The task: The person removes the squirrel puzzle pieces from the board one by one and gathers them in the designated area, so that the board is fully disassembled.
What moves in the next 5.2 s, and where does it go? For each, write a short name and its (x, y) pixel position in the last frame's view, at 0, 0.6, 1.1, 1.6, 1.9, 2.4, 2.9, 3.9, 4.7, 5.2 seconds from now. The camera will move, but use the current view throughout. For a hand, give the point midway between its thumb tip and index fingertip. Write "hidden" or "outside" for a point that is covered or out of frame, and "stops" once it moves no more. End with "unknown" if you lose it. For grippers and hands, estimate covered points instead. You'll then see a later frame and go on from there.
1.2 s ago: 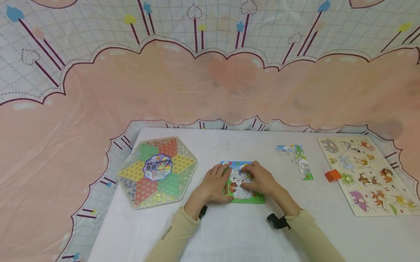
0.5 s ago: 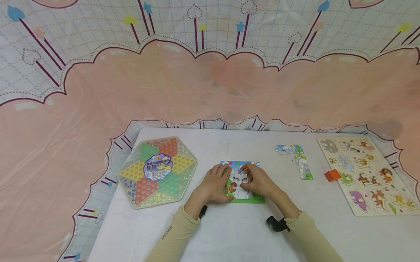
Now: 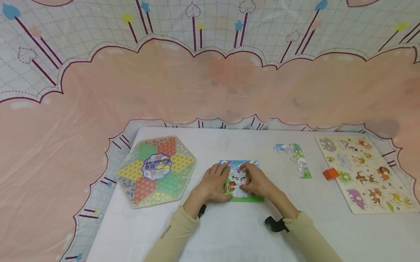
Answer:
squirrel face puzzle piece: (239, 177) (239, 177) (239, 177) (239, 177) (240, 177) (246, 172) (251, 168) (279, 165) (288, 164) (288, 164)
right hand: (235, 178) (235, 178) (236, 179) (235, 178) (236, 177) (240, 174) (247, 171) (273, 168) (284, 166) (285, 168)

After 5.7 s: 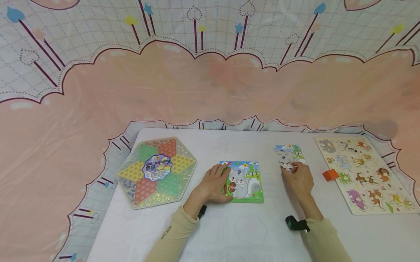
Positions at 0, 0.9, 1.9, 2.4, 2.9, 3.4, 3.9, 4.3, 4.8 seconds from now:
right hand: (283, 168) (283, 166) (272, 168) (247, 181) (239, 191) stops

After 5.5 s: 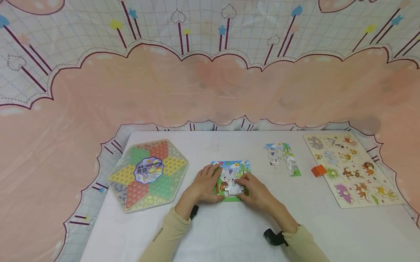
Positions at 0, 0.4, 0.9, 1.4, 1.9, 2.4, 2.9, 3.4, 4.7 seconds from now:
squirrel body puzzle piece: (234, 188) (252, 182) (271, 174) (279, 172) stops
right hand: (232, 189) (250, 183) (269, 175) (277, 172) (278, 172) (276, 172) (277, 172) (277, 172) (227, 174)

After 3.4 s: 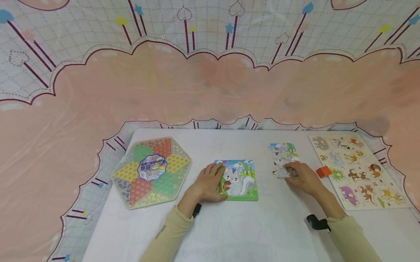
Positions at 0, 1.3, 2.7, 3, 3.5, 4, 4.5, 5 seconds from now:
treetop and sky puzzle piece: (224, 166) (224, 166) (222, 167) (222, 167) (223, 167) (223, 167) (224, 166) (233, 163)
right hand: (280, 173) (230, 174) (223, 173) (223, 172) (225, 171) (226, 170) (228, 169) (235, 167)

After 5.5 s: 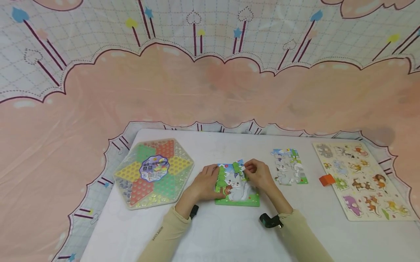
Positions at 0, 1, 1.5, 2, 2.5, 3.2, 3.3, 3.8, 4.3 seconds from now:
treetop and sky puzzle piece: (238, 166) (245, 163) (247, 162) (257, 157) (266, 156) stops
right hand: (240, 169) (246, 168) (246, 167) (253, 162) (260, 161) (263, 159) stops

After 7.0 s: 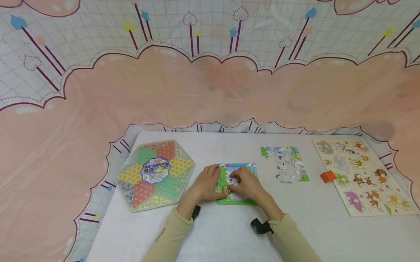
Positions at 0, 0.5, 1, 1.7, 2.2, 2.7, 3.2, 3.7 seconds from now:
green foliage puzzle piece: (224, 180) (224, 181) (224, 181) (230, 176) (256, 167) (268, 163) stops
right hand: (224, 183) (223, 183) (222, 183) (229, 178) (252, 167) (266, 164) stops

